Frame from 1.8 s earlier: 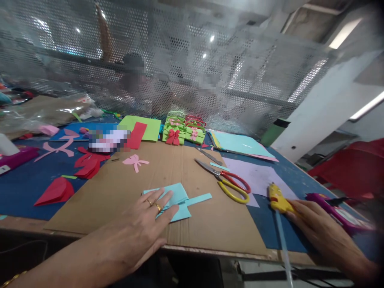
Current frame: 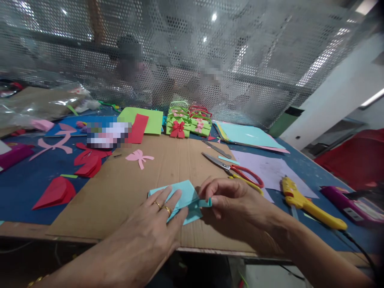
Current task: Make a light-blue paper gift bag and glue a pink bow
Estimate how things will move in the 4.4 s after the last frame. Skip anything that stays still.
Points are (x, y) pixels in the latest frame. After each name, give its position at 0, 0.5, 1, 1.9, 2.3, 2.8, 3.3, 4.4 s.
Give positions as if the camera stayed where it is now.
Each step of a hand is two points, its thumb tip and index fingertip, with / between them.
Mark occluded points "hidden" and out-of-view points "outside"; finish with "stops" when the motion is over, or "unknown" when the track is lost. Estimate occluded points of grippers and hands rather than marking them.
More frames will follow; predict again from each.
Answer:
left hand: (173, 234)/(188, 209) (170, 234)/(190, 203) (169, 233)/(188, 209) (170, 234)/(188, 208) (172, 233)/(187, 208) (176, 235)/(187, 209) (170, 236)/(188, 215) (179, 231)/(183, 215)
right hand: (211, 201)/(209, 206) (198, 200)/(201, 201) (199, 201)/(199, 191) (200, 201)/(195, 191) (202, 200)/(196, 193) (205, 200)/(199, 195) stops

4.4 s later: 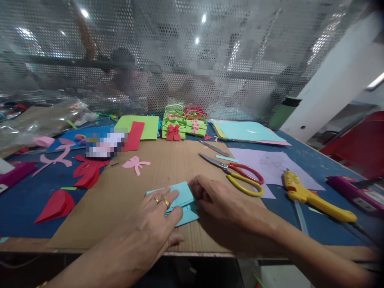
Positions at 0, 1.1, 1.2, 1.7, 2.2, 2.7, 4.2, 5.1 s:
light-blue paper gift bag: (178, 202) (178, 202) (177, 203) (177, 203) (181, 202) (180, 201) (172, 208) (190, 243)
left hand: (177, 235)/(180, 219) (172, 241)/(190, 212) (172, 241)/(189, 212) (174, 241)/(191, 212) (179, 239)/(193, 214) (178, 242)/(193, 211) (172, 185)/(182, 173) (194, 221)/(198, 190)
right hand: (203, 201)/(196, 199) (201, 202)/(197, 199) (201, 202)/(197, 200) (202, 202)/(195, 198) (214, 224)/(202, 222) (201, 223)/(190, 212) (226, 227)/(209, 218) (219, 208)/(205, 208)

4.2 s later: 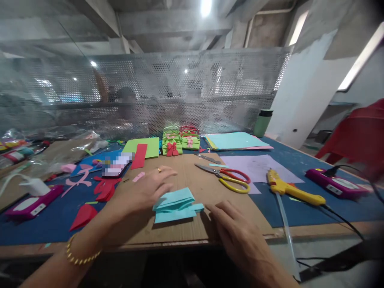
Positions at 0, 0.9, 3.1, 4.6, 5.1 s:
light-blue paper gift bag: (175, 206) (188, 224) (178, 174) (199, 197) (194, 186)
yellow hot glue gun: (282, 186) (282, 186) (265, 167) (254, 164) (254, 164)
left hand: (172, 187)/(180, 179) (188, 204)/(192, 189) (175, 166)/(174, 168) (192, 193)/(194, 196) (189, 180)/(190, 182)
right hand: (217, 215)/(204, 212) (207, 198)/(197, 199) (274, 169)/(269, 169) (189, 174)/(185, 180) (191, 164)/(187, 164)

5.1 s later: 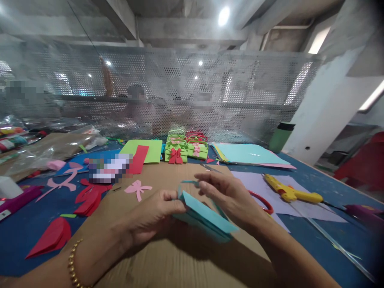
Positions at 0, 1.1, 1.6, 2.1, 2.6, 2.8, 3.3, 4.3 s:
light-blue paper gift bag: (204, 218) (192, 200) (193, 200) (188, 201) (187, 204) stops
left hand: (197, 208)/(197, 210) (190, 189)/(189, 197) (191, 201)/(191, 196) (183, 206)/(192, 197) (185, 204)/(190, 202) (185, 203)/(188, 202) (186, 205)/(194, 197) (187, 201)/(192, 194)
right hand: (201, 183)/(194, 180) (202, 195)/(191, 187) (201, 197)/(189, 188) (195, 198)/(186, 188) (200, 197)/(194, 199) (198, 198)/(190, 198) (196, 195)/(179, 192) (198, 192)/(182, 194)

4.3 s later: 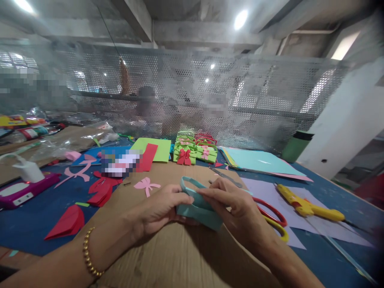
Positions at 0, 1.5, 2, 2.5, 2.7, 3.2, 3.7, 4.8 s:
light-blue paper gift bag: (199, 206) (195, 202) (199, 190) (197, 188) (190, 179) (195, 183) (195, 184) (193, 196)
left hand: (198, 203)/(202, 196) (196, 186)/(196, 192) unknown
right hand: (208, 195)/(192, 195) (212, 202)/(195, 197) (220, 183)/(209, 181) (225, 181)/(212, 195) (229, 183)/(226, 190) (224, 189)/(219, 192) (223, 195)/(223, 205) (237, 197)/(234, 203)

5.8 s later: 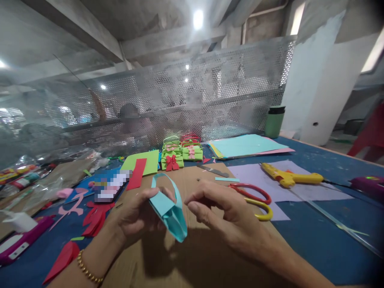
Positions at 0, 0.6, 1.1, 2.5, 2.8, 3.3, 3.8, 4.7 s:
light-blue paper gift bag: (169, 214) (171, 206) (174, 200) (181, 204) (184, 215) (174, 223) (172, 210) (163, 204)
left hand: (160, 190)/(164, 193) (164, 187)/(167, 192) (166, 184)/(167, 194) (170, 187)/(179, 201) (168, 186)/(166, 180) (172, 209)/(178, 208) (174, 201)/(175, 204) (164, 195)/(163, 207)
right hand: (190, 203)/(190, 213) (183, 208)/(187, 213) (196, 189)/(193, 190) (193, 189)/(181, 187) (192, 192)/(181, 191) (179, 206)/(175, 201) (191, 206)/(190, 204) (187, 205)/(173, 201)

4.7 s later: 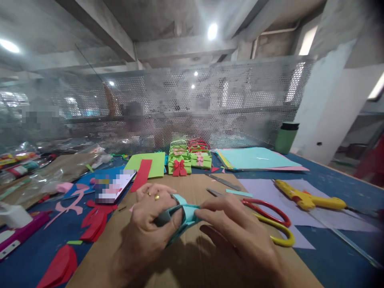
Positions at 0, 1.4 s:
left hand: (181, 206)/(178, 220) (175, 215)/(184, 221)
right hand: (208, 223)/(194, 216) (218, 223)/(202, 202)

